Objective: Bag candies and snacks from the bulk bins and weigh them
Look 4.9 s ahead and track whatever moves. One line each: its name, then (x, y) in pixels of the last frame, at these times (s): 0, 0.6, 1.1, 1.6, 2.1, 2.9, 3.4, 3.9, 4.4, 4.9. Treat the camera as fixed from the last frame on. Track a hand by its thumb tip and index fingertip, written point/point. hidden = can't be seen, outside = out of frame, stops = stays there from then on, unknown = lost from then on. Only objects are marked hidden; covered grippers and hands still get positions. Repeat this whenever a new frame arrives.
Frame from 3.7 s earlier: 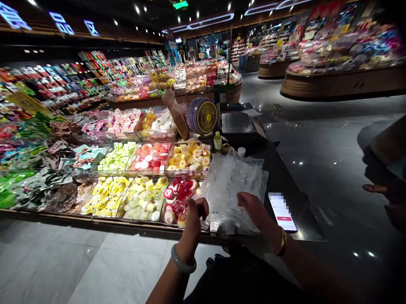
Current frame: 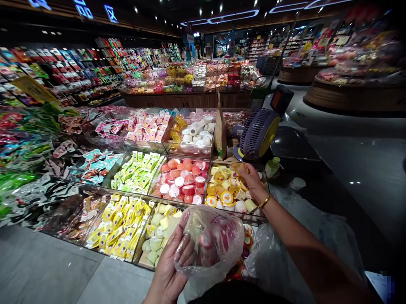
clear plastic bag: (211, 245) (207, 245) (195, 248) (190, 241) (200, 234) (205, 238) (207, 239) (200, 238) (196, 235) (196, 234)
orange jelly cup: (239, 169) (218, 233) (205, 241) (200, 236) hidden hidden hidden hidden hidden hidden
pale yellow jelly cup: hidden hidden hidden hidden hidden (261, 200) (252, 201) (203, 237) hidden hidden
left hand: (182, 228)/(187, 215) (191, 226)/(194, 220) (184, 229)/(186, 214) (178, 225)/(180, 213) (179, 221)/(179, 220) (182, 227)/(181, 221) (182, 225)/(180, 235) (180, 224)/(183, 209) (177, 224)/(179, 212) (176, 224)/(175, 231)
right hand: (239, 169)/(239, 165) (228, 220)/(213, 218) (201, 235)/(201, 233) (198, 249)/(196, 226) (243, 194)/(242, 197) (258, 207)/(255, 210) (262, 205)/(260, 207) (209, 232)/(205, 235) (240, 198)/(239, 187) (242, 195)/(247, 181)

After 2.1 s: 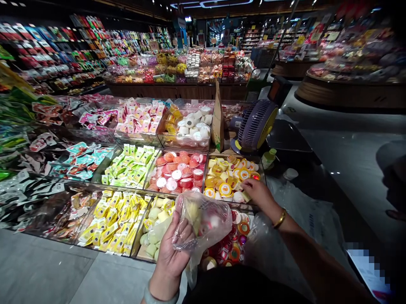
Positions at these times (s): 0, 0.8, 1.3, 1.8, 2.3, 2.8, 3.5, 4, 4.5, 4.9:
clear plastic bag: (203, 225) (209, 228) (210, 228) (202, 228) (199, 226) (199, 224) (191, 230) (196, 227) stops
pale yellow jelly cup: hidden (259, 190) (252, 191) (205, 227) hidden hidden hidden hidden hidden hidden
yellow-lidded jelly cup: hidden hidden hidden hidden hidden (242, 181) (199, 214) hidden hidden hidden
left hand: (180, 213)/(180, 212) (184, 219)/(183, 213) (184, 217)/(182, 227) (182, 216)/(184, 201) (179, 216)/(180, 204) (177, 216)/(178, 223) (178, 219)/(180, 214) (175, 217)/(171, 237) (176, 219)/(178, 216) (176, 219)/(174, 232)
right hand: (242, 185)/(241, 187) (255, 197)/(253, 199) (262, 194)/(259, 196) (210, 222)/(206, 225) (238, 189)/(237, 178) (240, 186)/(245, 173) (200, 225)/(199, 205) (232, 201)/(230, 197) (235, 198)/(241, 191) (235, 199)/(241, 191)

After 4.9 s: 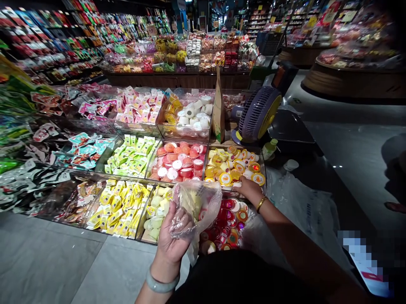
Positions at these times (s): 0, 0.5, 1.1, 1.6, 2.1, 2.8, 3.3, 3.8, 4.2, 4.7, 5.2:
clear plastic bag: (196, 211) (196, 210) (195, 211) (195, 212) (194, 211) (197, 209) (192, 213) (187, 215) (194, 212) stops
white jelly cup with orange lid: hidden (241, 183) (209, 193) hidden hidden hidden hidden hidden hidden hidden hidden
white jelly cup with orange lid: hidden hidden hidden hidden (247, 174) (253, 169) (196, 201) hidden hidden hidden hidden
left hand: (175, 204)/(173, 215) (175, 202)/(175, 208) (177, 202)/(175, 213) (172, 202)/(167, 220) (174, 203)/(171, 216) (177, 203)/(175, 213) (175, 205)/(176, 200) (170, 207)/(171, 201) (172, 203)/(170, 221) (175, 202)/(171, 218) (174, 204)/(175, 198)
right hand: (233, 188)/(239, 180) (239, 184)/(246, 181) (210, 197)/(216, 190) (232, 181)/(229, 181) (246, 179)/(249, 169) (247, 173)/(255, 168) (194, 215)/(195, 196) (196, 214)/(191, 202) (220, 206)/(214, 202) (238, 190)/(234, 189) (237, 166)/(239, 158)

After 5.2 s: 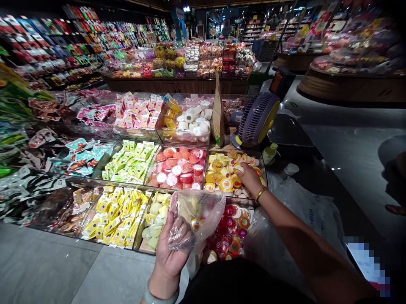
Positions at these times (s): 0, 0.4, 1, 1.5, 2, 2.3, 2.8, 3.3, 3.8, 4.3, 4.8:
clear plastic bag: (197, 221) (196, 221) (190, 222) (189, 223) (190, 225) (190, 226) (190, 226) (187, 226) (183, 225) (185, 227) (186, 226)
orange jelly cup: hidden hidden hidden hidden hidden (218, 180) (222, 171) (193, 217) hidden hidden hidden
left hand: (174, 213)/(175, 207) (174, 212)/(175, 217) (167, 214)/(167, 221) (160, 211)/(162, 211) (164, 217)/(161, 239) (165, 219)/(163, 229) (166, 220)/(167, 209) (167, 216)/(168, 205) (160, 217)/(158, 223) (159, 220)/(159, 209) (159, 222)/(160, 207)
right hand: (238, 172)/(240, 164) (232, 169)/(236, 163) (193, 219)/(182, 211) (230, 182)/(228, 180) (226, 185)/(223, 182) (221, 180)/(217, 177) (229, 170)/(227, 171) (201, 212)/(197, 217) (197, 196)/(192, 196) (212, 169)/(207, 160) (213, 167)/(217, 160)

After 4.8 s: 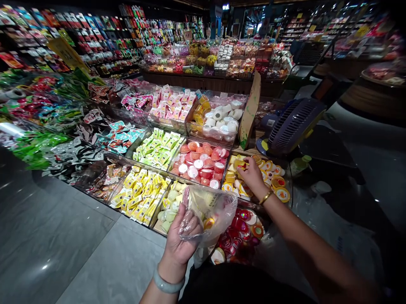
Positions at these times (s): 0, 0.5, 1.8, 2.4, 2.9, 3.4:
clear plastic bag: (209, 216) (203, 217) (204, 217) (206, 216) (203, 216) (200, 219)
orange jelly cup: (240, 165) (215, 206) hidden hidden hidden hidden
orange jelly cup: hidden hidden hidden (232, 178) (214, 201) hidden
left hand: (185, 206)/(187, 193) (185, 205)/(187, 197) (178, 207)/(179, 199) (179, 208)/(180, 202) (179, 206)/(180, 210) (178, 206)/(177, 216)
right hand: (237, 167)/(242, 161) (217, 209)/(218, 198) (237, 183)/(237, 186) (239, 179)/(239, 185) (225, 200)/(226, 206) (210, 211)/(207, 214)

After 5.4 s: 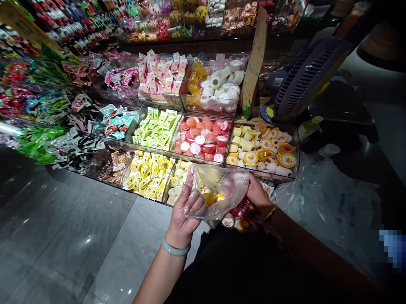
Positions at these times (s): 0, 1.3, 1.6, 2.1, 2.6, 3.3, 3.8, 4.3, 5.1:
clear plastic bag: (217, 193) (219, 194) (217, 194) (220, 200) (221, 202) (210, 203) (185, 248) hidden hidden
pale yellow jelly cup: hidden hidden hidden (260, 184) (271, 181) hidden hidden hidden hidden
left hand: (189, 186)/(192, 174) (188, 182)/(187, 205) (187, 188)/(186, 210) (191, 193)/(189, 215) (192, 194)/(192, 207) (184, 192)/(186, 181) (134, 236)/(137, 209) unknown
right hand: (237, 184)/(238, 176) (230, 222)/(231, 217) (237, 209)/(238, 211) (260, 186)/(261, 186) (278, 189)/(276, 191) (220, 178)/(219, 166) (204, 185)/(213, 197) unknown

